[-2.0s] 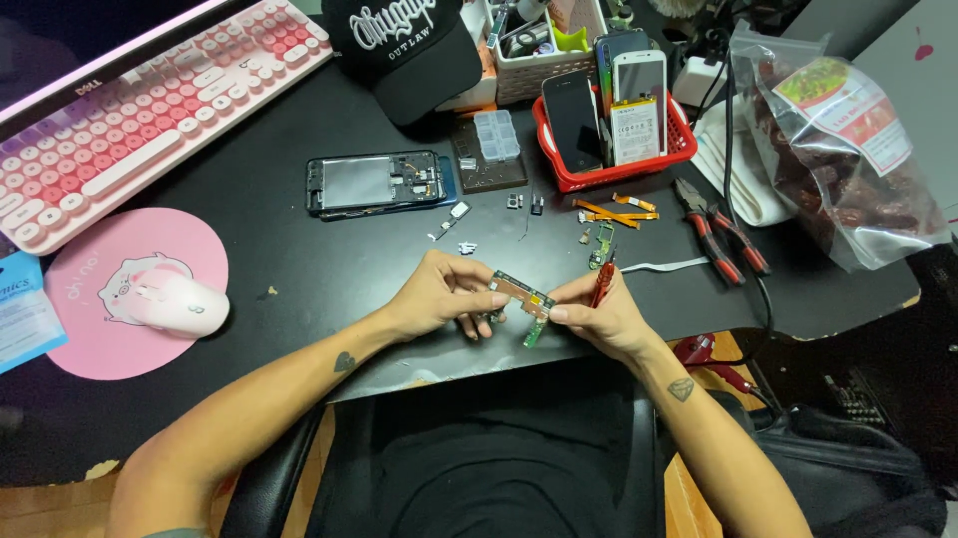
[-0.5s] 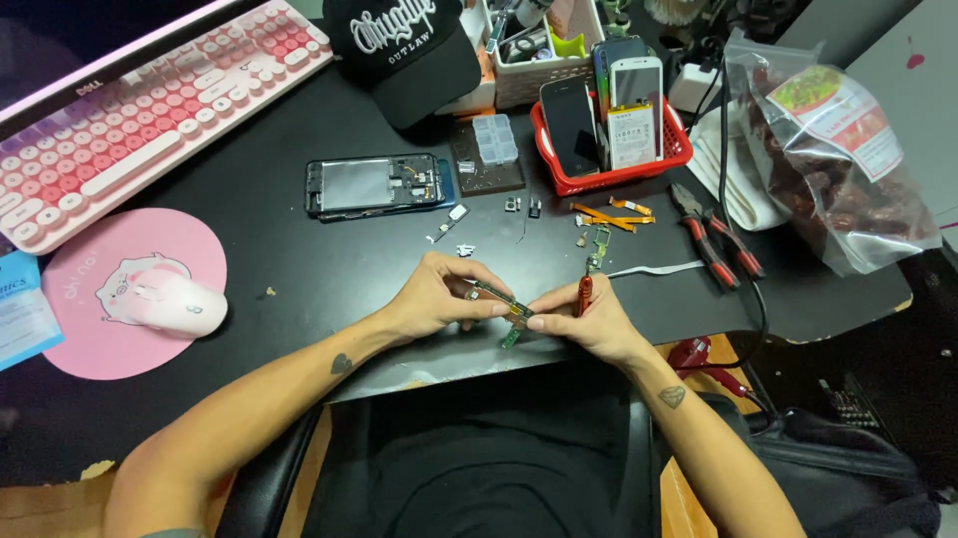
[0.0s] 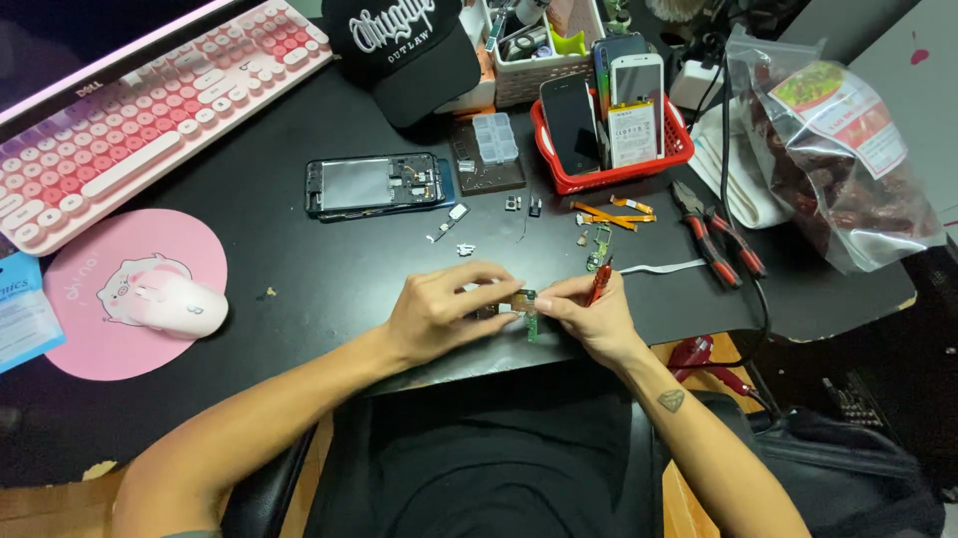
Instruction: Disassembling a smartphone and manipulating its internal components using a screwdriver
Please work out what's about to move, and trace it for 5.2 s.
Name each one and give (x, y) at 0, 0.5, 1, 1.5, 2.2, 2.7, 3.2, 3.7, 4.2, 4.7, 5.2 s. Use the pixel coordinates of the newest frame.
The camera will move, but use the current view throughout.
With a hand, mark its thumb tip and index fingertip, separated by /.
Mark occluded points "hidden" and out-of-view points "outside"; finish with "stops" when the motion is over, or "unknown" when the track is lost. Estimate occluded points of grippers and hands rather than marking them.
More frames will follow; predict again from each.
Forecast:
green and copper phone motherboard: (516, 306) (503, 287) (512, 301) (513, 305) (517, 293) (515, 289) (513, 289) (514, 292) stops
left hand: (511, 308)/(517, 285) (508, 298)/(509, 264) (509, 311)/(508, 275) (511, 314)/(508, 281) (495, 293)/(512, 287) (493, 287)/(505, 288) (491, 284)/(503, 288) (490, 296)/(503, 293) (486, 298)/(502, 293) (485, 297)/(501, 292) (494, 306)/(507, 299)
right hand: (537, 304)/(538, 299) (541, 290)/(533, 278) (542, 318)/(541, 306) (544, 324)/(545, 314) (545, 308)/(545, 296) (540, 316)/(538, 291) (541, 321)/(532, 292) (540, 317)/(540, 303) (532, 316)/(535, 307) (530, 315)/(533, 304) (531, 318)/(537, 311)

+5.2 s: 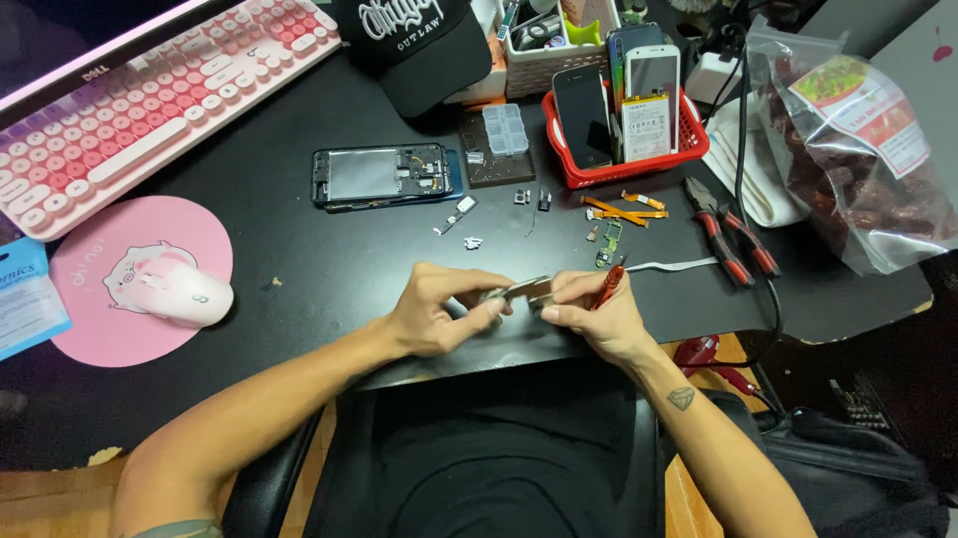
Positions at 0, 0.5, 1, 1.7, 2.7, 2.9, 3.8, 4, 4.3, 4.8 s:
green and copper phone motherboard: (519, 291) (486, 277) (486, 285) (485, 291) (477, 283) (478, 283) (477, 287) stops
red precision screwdriver: (608, 285) (550, 268) (534, 300) (536, 308) (547, 299) (546, 300) stops
left hand: (502, 301)/(516, 294) (514, 285)/(504, 285) (512, 283)/(512, 287) (509, 289)/(516, 288) (511, 295)/(501, 290) (513, 295)/(503, 293) (514, 299)/(498, 298) stops
right hand: (539, 314)/(545, 307) (554, 272)/(530, 266) (522, 304)/(519, 289) (522, 313)/(521, 295) (535, 295)/(534, 281) (533, 298)/(530, 281) (535, 300)/(528, 283) stops

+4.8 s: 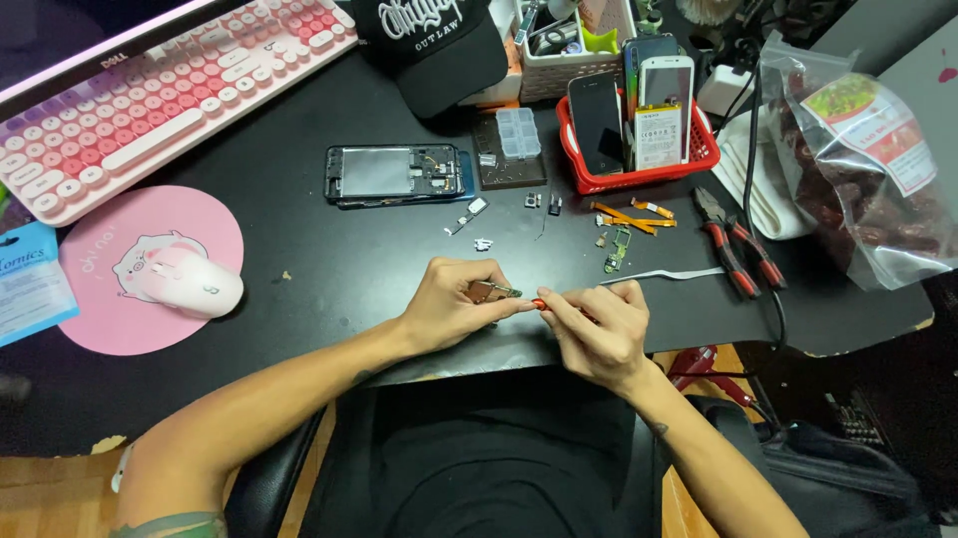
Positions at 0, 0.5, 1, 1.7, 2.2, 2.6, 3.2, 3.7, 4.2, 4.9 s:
green and copper phone motherboard: (489, 291) (488, 291) (488, 291) (486, 292) (531, 277) (530, 262) (530, 272) (531, 274) (494, 298) (497, 295)
red precision screwdriver: (560, 309) (553, 310) (558, 311) (559, 311) (577, 305) (597, 288) (594, 295) (594, 297) (597, 295) (563, 303)
left hand: (526, 304)/(508, 304) (526, 302)/(508, 300) (529, 303)/(507, 302) (527, 302)/(507, 299) (510, 259)/(528, 252) (511, 259)/(528, 242) (512, 283)/(534, 253) (513, 281)/(533, 260) (514, 283)/(517, 282) (513, 268)/(513, 290)
right hand: (545, 304)/(540, 291) (546, 304)/(542, 290) (546, 304)/(541, 292) (547, 305)/(543, 292) (537, 310)/(573, 317) (561, 284)/(562, 276) (565, 285)/(566, 292) (562, 291)/(567, 300) (564, 290)/(562, 285) (539, 297)/(541, 282)

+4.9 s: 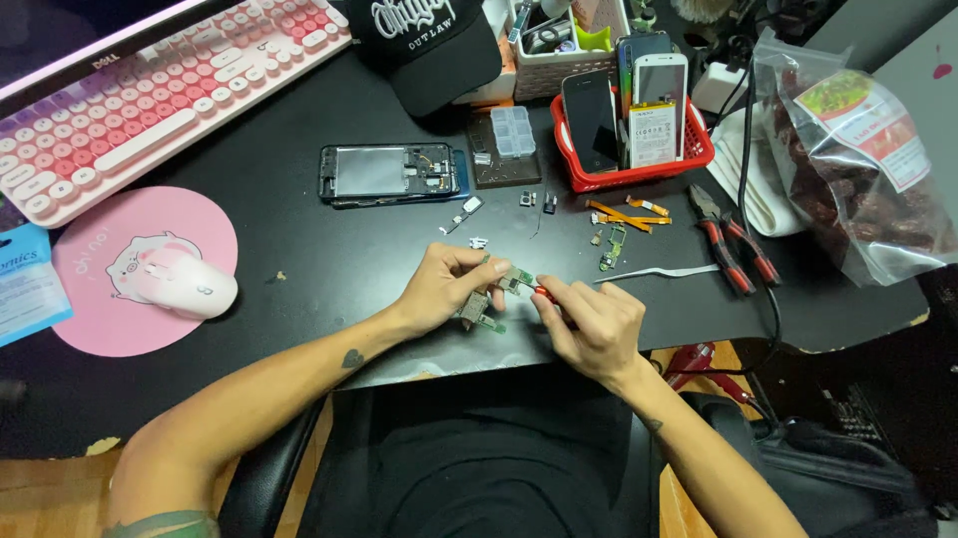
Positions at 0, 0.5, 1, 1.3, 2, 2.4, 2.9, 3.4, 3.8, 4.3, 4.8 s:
green and copper phone motherboard: (493, 294) (491, 296) (480, 281) (427, 219) (364, 182) (385, 190) (450, 235) (497, 283) stops
red precision screwdriver: (555, 302) (552, 303) (548, 322) (507, 305) (368, 228) (369, 223) stops
metal tweezers: (659, 273) (659, 273) (659, 273) (659, 273) (659, 273) (659, 273) (659, 273) (652, 274) (573, 283) (567, 278) (562, 276)
left hand: (509, 267)/(508, 289) (505, 262)/(498, 292) (493, 244)/(488, 277) (417, 180)/(429, 221) (319, 151)/(356, 172) (346, 165)/(373, 192) (451, 198)/(456, 230) (503, 256)/(496, 282) (496, 263)/(508, 270) stops
right hand: (535, 295)/(537, 281) (534, 300)/(532, 286) (537, 332)/(525, 312) (512, 305)/(510, 293) (405, 219)/(396, 219) (382, 211)/(381, 214) (543, 240)/(544, 225) (651, 279)/(650, 275) (580, 288)/(567, 280) (579, 277)/(578, 274) (576, 275)/(574, 273)

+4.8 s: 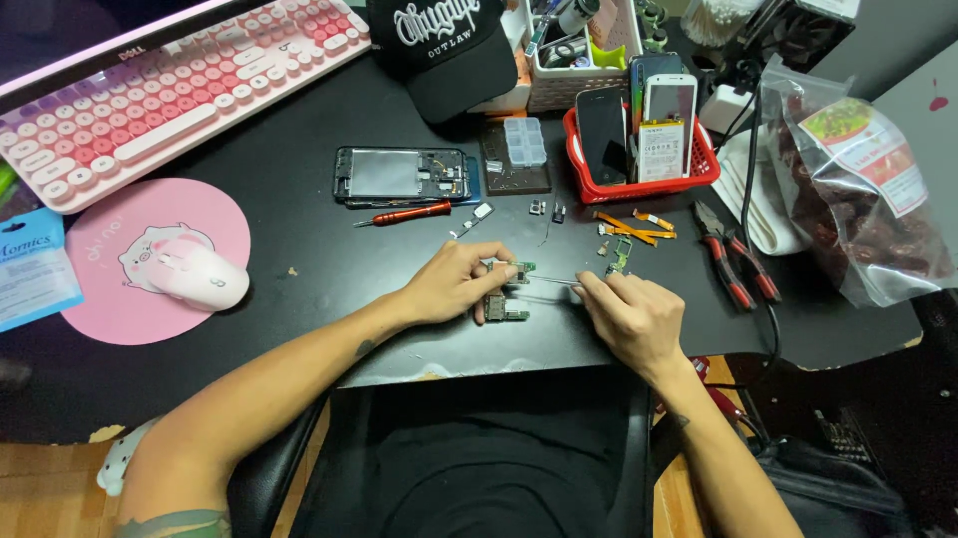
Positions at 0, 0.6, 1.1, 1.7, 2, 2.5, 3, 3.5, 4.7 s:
left hand: (508, 275)/(518, 276) (510, 275)/(520, 279) (510, 275)/(522, 277) (515, 285)/(529, 279) (512, 283)/(529, 280) (511, 275)/(527, 288) (509, 273)/(524, 286) (521, 297)/(533, 286) (523, 301)/(521, 308)
right hand: (586, 283)/(583, 282) (585, 285)/(582, 283) (583, 286)/(582, 284) (586, 289)/(585, 284) (582, 288)/(583, 287) (581, 293)/(583, 298) (582, 293)/(582, 299) (588, 290)/(589, 297) (590, 296)/(587, 304)

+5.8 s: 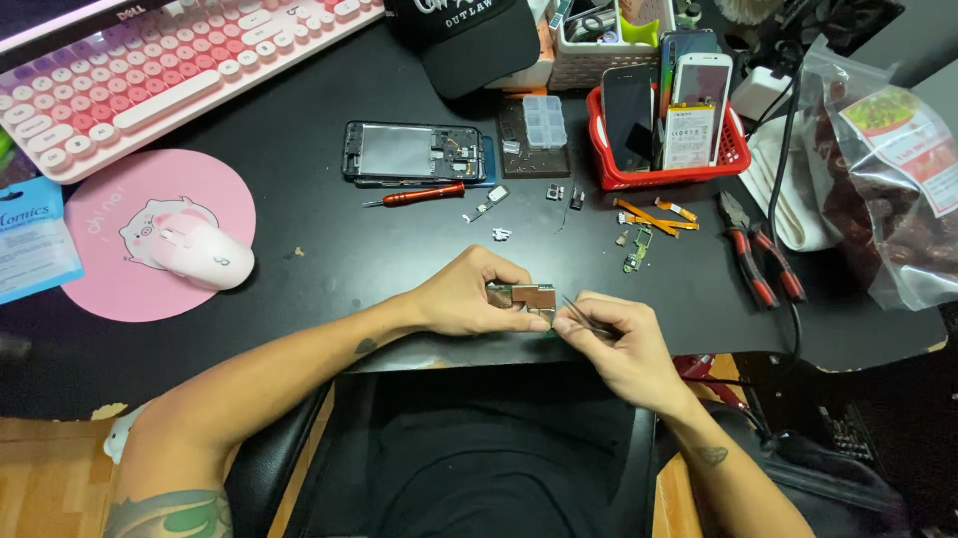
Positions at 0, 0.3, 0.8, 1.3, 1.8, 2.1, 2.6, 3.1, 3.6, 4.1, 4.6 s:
green and copper phone motherboard: (524, 299) (545, 287) (542, 301) (542, 306) (543, 304) (544, 312) (549, 304) (553, 307) (550, 316) (562, 303) (556, 316)
metal tweezers: (590, 323) (618, 297) (614, 300) (616, 305) (604, 308) (607, 313) (622, 311) (634, 325) (627, 329) (655, 310) (675, 327)
left hand: (542, 328)/(529, 316) (536, 330)/(564, 261) (529, 344)/(562, 274) (524, 352)/(561, 281) (522, 361)/(561, 283) (523, 371)/(564, 295) (527, 360)/(564, 288) (527, 354)/(557, 297) (528, 359)/(559, 306) (534, 298)/(552, 292) (512, 296)/(541, 293)
right hand: (557, 322)/(553, 337) (581, 307)/(574, 318) (578, 316)/(570, 330) (582, 320)/(572, 334) (566, 314)/(554, 319) (574, 308)/(562, 315) (582, 308)/(572, 312) (593, 308)/(585, 311) (585, 307)/(578, 305) (609, 299)/(592, 287) (594, 317)/(602, 286)

